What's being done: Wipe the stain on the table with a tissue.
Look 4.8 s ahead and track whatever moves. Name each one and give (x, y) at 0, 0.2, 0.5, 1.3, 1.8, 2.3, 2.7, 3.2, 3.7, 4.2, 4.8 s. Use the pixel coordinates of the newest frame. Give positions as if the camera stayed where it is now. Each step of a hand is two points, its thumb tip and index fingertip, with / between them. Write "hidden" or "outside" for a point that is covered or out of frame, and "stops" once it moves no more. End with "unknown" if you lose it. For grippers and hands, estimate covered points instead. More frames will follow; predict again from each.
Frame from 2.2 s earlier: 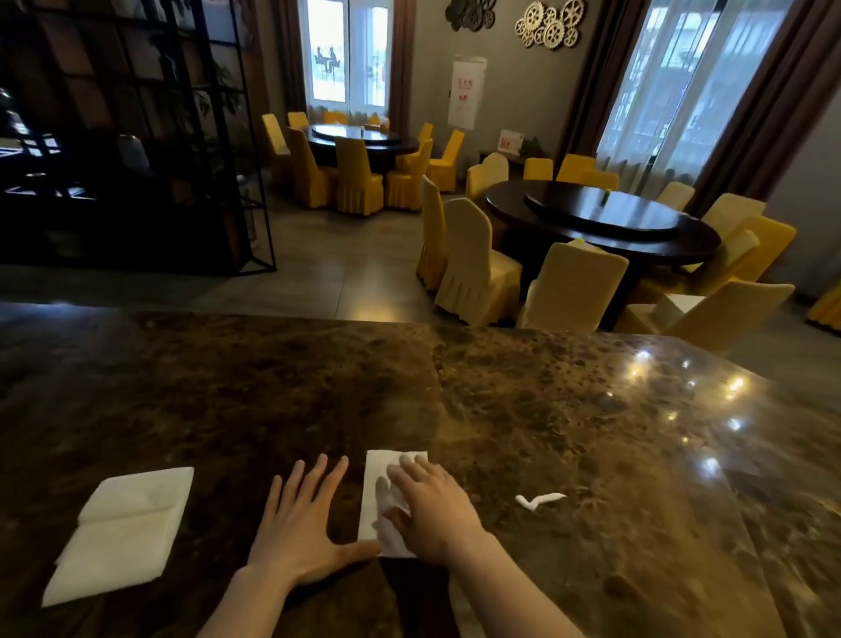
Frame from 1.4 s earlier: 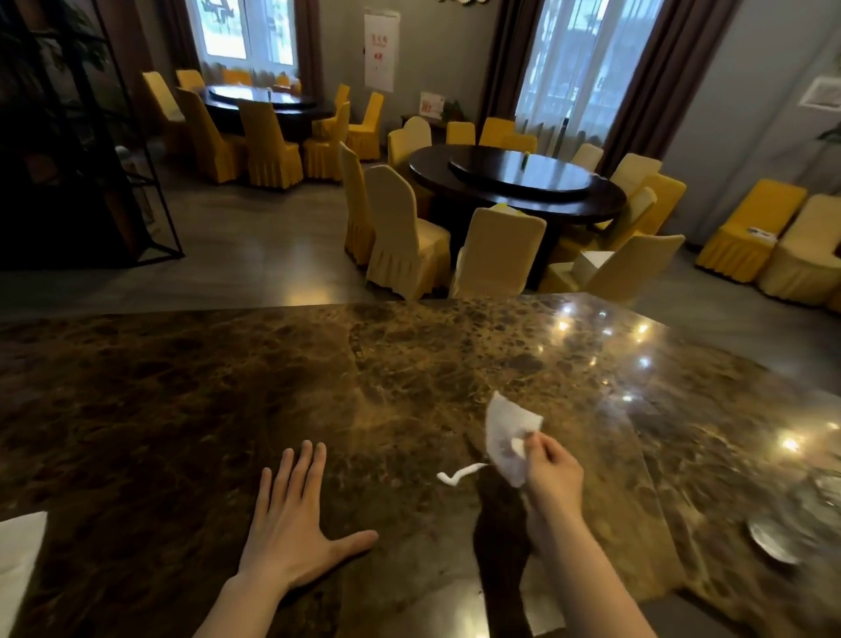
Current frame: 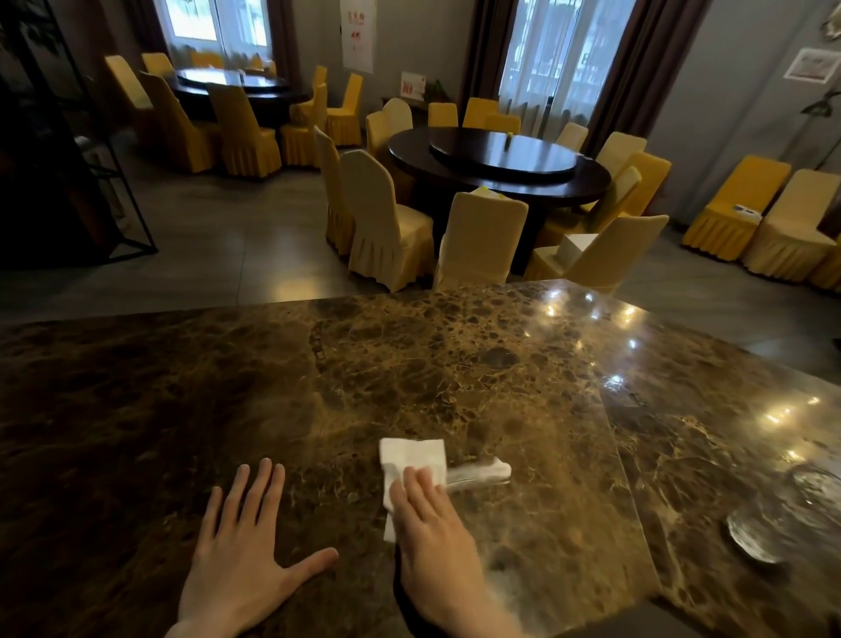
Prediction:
small white tissue: (413, 471) (452, 468) (508, 454) (500, 450) (419, 495) (523, 462) (494, 467) (472, 478) (463, 476) (537, 465) (506, 471)
right hand: (398, 533)/(393, 482) (441, 506)/(432, 493) (509, 442)/(515, 442) (487, 480)/(478, 479) (436, 505)/(417, 489) (530, 470)/(521, 464) (505, 485)/(491, 472) (469, 502)/(462, 501) (463, 509)/(454, 505) (545, 475)/(541, 445) (512, 490)/(503, 483)

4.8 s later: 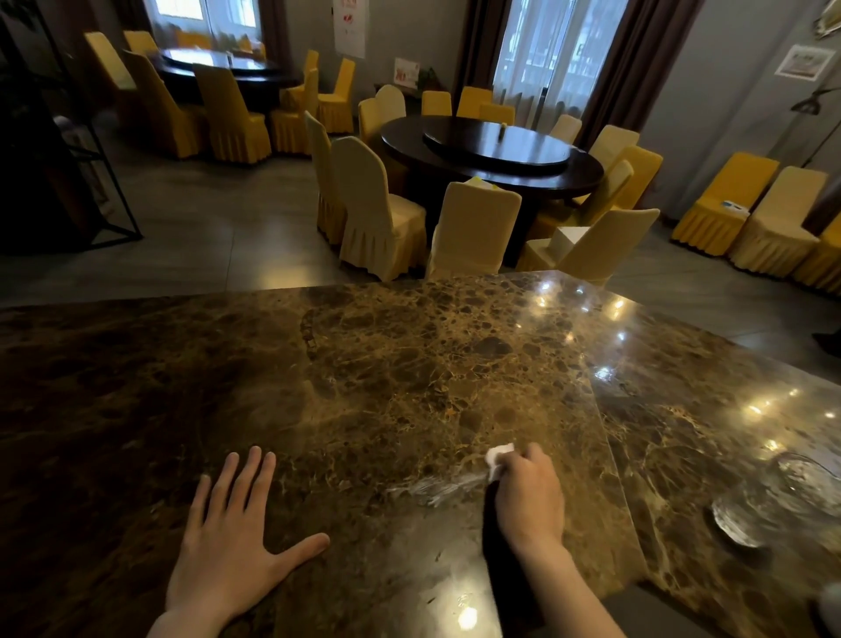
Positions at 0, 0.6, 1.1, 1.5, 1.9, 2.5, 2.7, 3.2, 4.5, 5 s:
small white tissue: (498, 459) (541, 451) (504, 456) (489, 449) (445, 479) (441, 479) (517, 448) (486, 478) (428, 483) (409, 469)
right hand: (503, 478)/(494, 471) (553, 466)/(542, 466) (513, 469)/(509, 445) (493, 457)/(484, 454) (444, 487)/(438, 494) (454, 484)/(442, 485) (531, 453)/(519, 441) (498, 481)/(483, 480) (442, 487)/(428, 474) (418, 471)/(408, 457)

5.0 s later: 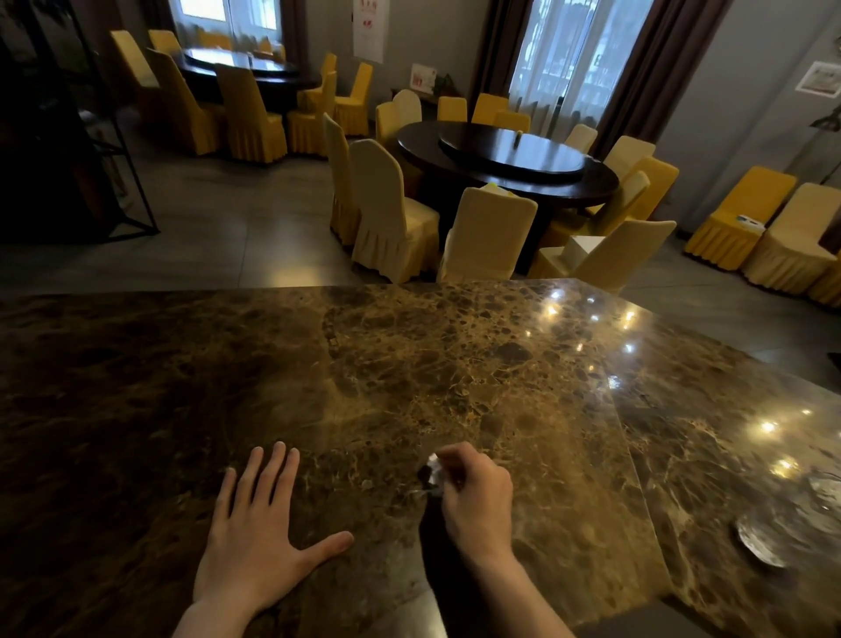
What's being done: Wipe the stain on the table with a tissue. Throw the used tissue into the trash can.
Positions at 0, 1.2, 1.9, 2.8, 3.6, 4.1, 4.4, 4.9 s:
small white tissue: (434, 471) (431, 495) (457, 475) (454, 485) (544, 468) (499, 470) (456, 479) (461, 493)
left hand: (349, 531)/(286, 442) (348, 529)/(286, 441) (348, 530)/(288, 442) (348, 529)/(288, 441) (346, 531)/(286, 443) (347, 533)/(287, 444) (347, 532)/(288, 445) (344, 560)/(280, 469)
right hand: (442, 474)/(432, 459) (444, 515)/(437, 514) (464, 485)/(459, 469) (460, 480)/(446, 482) (551, 471)/(544, 473) (503, 471)/(498, 480) (463, 487)/(451, 486) (474, 497)/(462, 489)

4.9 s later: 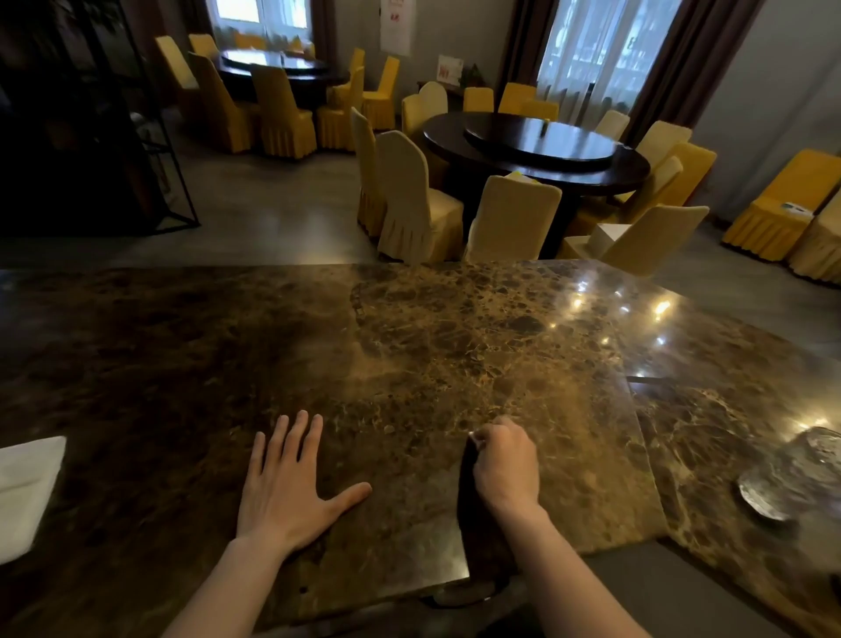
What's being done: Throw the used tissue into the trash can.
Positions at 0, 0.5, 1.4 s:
small white tissue: (473, 438) (412, 622) hidden
left hand: (368, 482)/(315, 409) (363, 498)/(308, 434) (354, 474)/(298, 408)
right hand: (485, 442)/(474, 436) (416, 618)/(409, 609) (435, 422)/(444, 439)

